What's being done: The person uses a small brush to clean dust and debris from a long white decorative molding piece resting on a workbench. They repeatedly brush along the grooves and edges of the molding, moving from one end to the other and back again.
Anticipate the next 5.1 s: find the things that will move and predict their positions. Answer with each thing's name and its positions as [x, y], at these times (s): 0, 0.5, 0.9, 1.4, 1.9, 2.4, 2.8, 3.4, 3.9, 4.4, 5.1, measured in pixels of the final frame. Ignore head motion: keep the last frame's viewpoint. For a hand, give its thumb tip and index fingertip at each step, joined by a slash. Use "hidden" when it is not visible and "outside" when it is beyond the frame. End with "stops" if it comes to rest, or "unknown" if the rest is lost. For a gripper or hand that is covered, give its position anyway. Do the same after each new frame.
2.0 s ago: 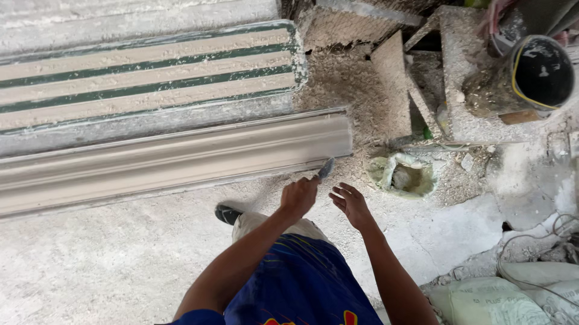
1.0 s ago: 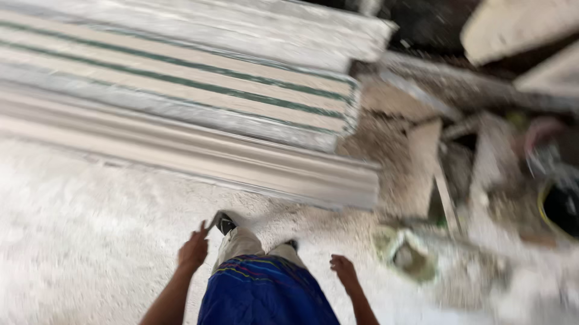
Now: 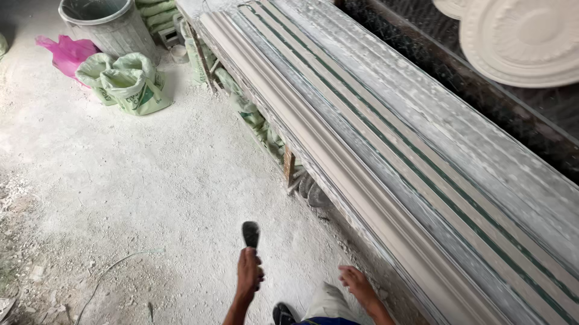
small metal scraper with purple handle: [251, 244] [269, 156] [245, 111] [236, 28] outside outside outside outside outside outside [251, 0]
left hand: [249, 251]/[256, 256] [272, 157]/[270, 164] [242, 109]/[244, 118] [218, 19]/[220, 15] outside outside outside outside outside outside outside/[252, 0]
right hand: [338, 267]/[338, 267] [271, 172]/[272, 149] [251, 118]/[248, 108] [233, 32]/[239, 28] outside outside outside outside outside [261, 31]/[269, 35] [271, 60]/[285, 68]

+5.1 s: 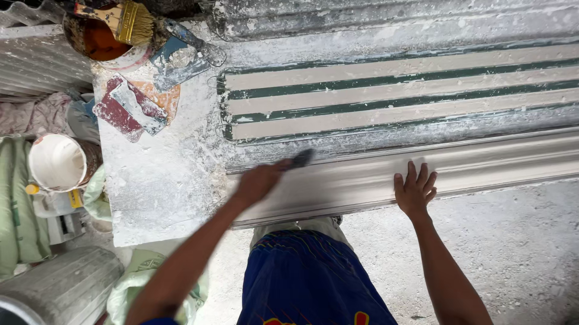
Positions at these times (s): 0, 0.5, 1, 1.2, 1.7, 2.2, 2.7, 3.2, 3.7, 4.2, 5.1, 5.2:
small metal scraper with purple handle: [291, 163] [319, 156] [270, 164] [347, 165] [291, 167] [270, 167] [269, 159] [338, 154] [252, 154] [317, 154] [329, 161] [365, 155]
left hand: [276, 174]/[287, 160] [309, 164]/[311, 151] [261, 182]/[272, 166] [329, 174]/[339, 161] [269, 177]/[288, 167] [246, 172]/[266, 163] [261, 162]/[260, 163] [324, 164]/[322, 155] [241, 163]/[245, 153] [300, 171]/[312, 157] [307, 171]/[329, 157] [353, 165]/[362, 155]

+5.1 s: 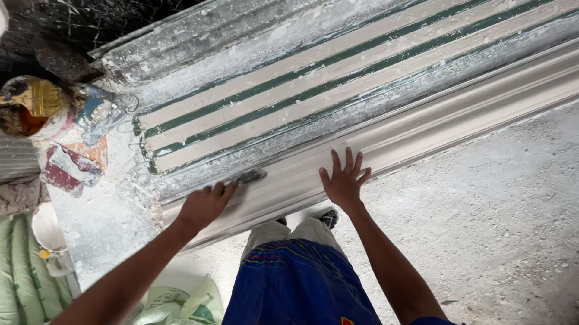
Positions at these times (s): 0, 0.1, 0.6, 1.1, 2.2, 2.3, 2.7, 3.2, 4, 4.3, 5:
small metal scraper with purple handle: [242, 180] [281, 163] [241, 177] [335, 146] [264, 162] [309, 148] [370, 126] [398, 113] [395, 125] [355, 140] [359, 134]
left hand: [223, 194]/[239, 176] [271, 176]/[278, 164] [222, 187]/[238, 169] [327, 154]/[326, 147] [254, 177]/[251, 168] [304, 159]/[299, 154] [358, 135]/[358, 129] [396, 117]/[383, 121] [389, 141]/[389, 133] [336, 154]/[347, 138] [343, 146]/[353, 133]
right hand: [322, 171]/[335, 151] [321, 171]/[334, 152] [364, 162]/[389, 137] [365, 163]/[391, 136] [367, 164]/[393, 137] [367, 164]/[393, 138] [370, 164]/[393, 136] [380, 171]/[383, 147] [459, 114]/[480, 95] [466, 107]/[482, 95] [488, 107]/[490, 98]

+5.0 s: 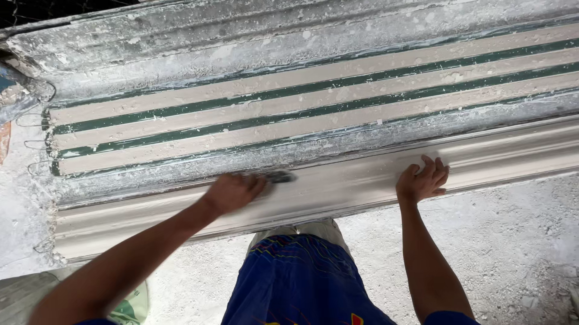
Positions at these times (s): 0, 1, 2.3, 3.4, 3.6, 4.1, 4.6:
small metal scraper with purple handle: [272, 179] [263, 175] [307, 167] [299, 174] [295, 175] [311, 172] [327, 171]
left hand: [254, 189]/[265, 177] [258, 186]/[265, 175] [293, 170]/[311, 160] [288, 176]/[296, 173] [283, 179]/[295, 170] [294, 173]/[306, 167] [319, 179]/[332, 165]

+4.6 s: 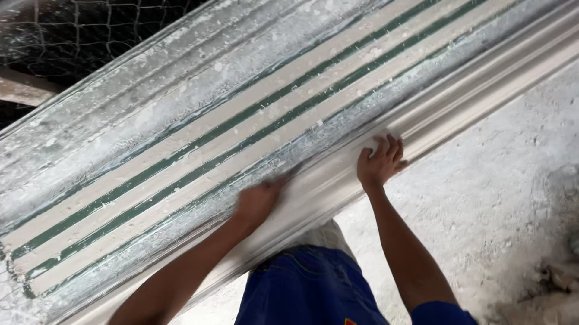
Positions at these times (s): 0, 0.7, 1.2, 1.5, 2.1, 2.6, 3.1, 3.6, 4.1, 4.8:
small metal scraper with purple handle: [285, 178] [339, 143] [283, 189] [272, 197] [298, 176] [368, 121] [368, 125] [276, 184] [389, 121] [448, 84]
left hand: [280, 189]/[288, 170] [325, 154]/[329, 144] [259, 209]/[274, 191] [261, 211]/[271, 195] [282, 193]/[290, 177] [365, 133]/[361, 126] [360, 138]/[352, 139] [274, 192]/[273, 187] [380, 133]/[372, 133] [438, 104]/[432, 94]
right hand: [369, 146]/[375, 136] [368, 152]/[372, 141] [368, 152]/[372, 141] [368, 151]/[373, 141] [375, 148]/[385, 134] [400, 152]/[403, 137] [422, 131]/[433, 102] [425, 132]/[437, 104] [419, 139]/[432, 111] [443, 132]/[457, 105]

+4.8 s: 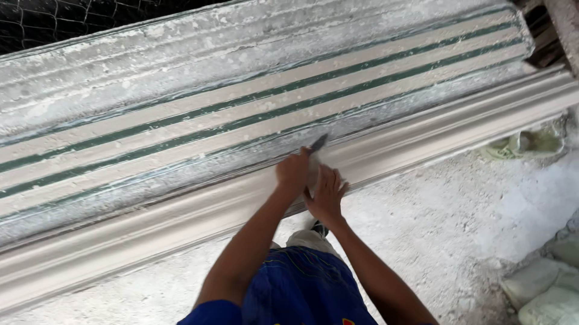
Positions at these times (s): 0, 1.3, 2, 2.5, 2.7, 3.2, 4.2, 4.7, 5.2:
small metal scraper with purple handle: [314, 147] [257, 171] [258, 174] [346, 150] [328, 153] [269, 160] [392, 131] [309, 162] [374, 143]
left hand: [302, 162]/[301, 153] [237, 182]/[249, 167] [248, 184]/[249, 174] [339, 160]/[335, 162] [318, 163]/[316, 160] [261, 170]/[258, 167] [384, 144]/[380, 140] [300, 170]/[305, 157] [364, 154]/[364, 152]
right hand: [304, 188]/[321, 167] [362, 162]/[380, 144] [359, 171]/[382, 145] [359, 174]/[382, 147] [360, 172]/[382, 145] [363, 170]/[387, 145] [368, 179]/[383, 155] [410, 154]/[422, 131] [409, 155]/[425, 133]

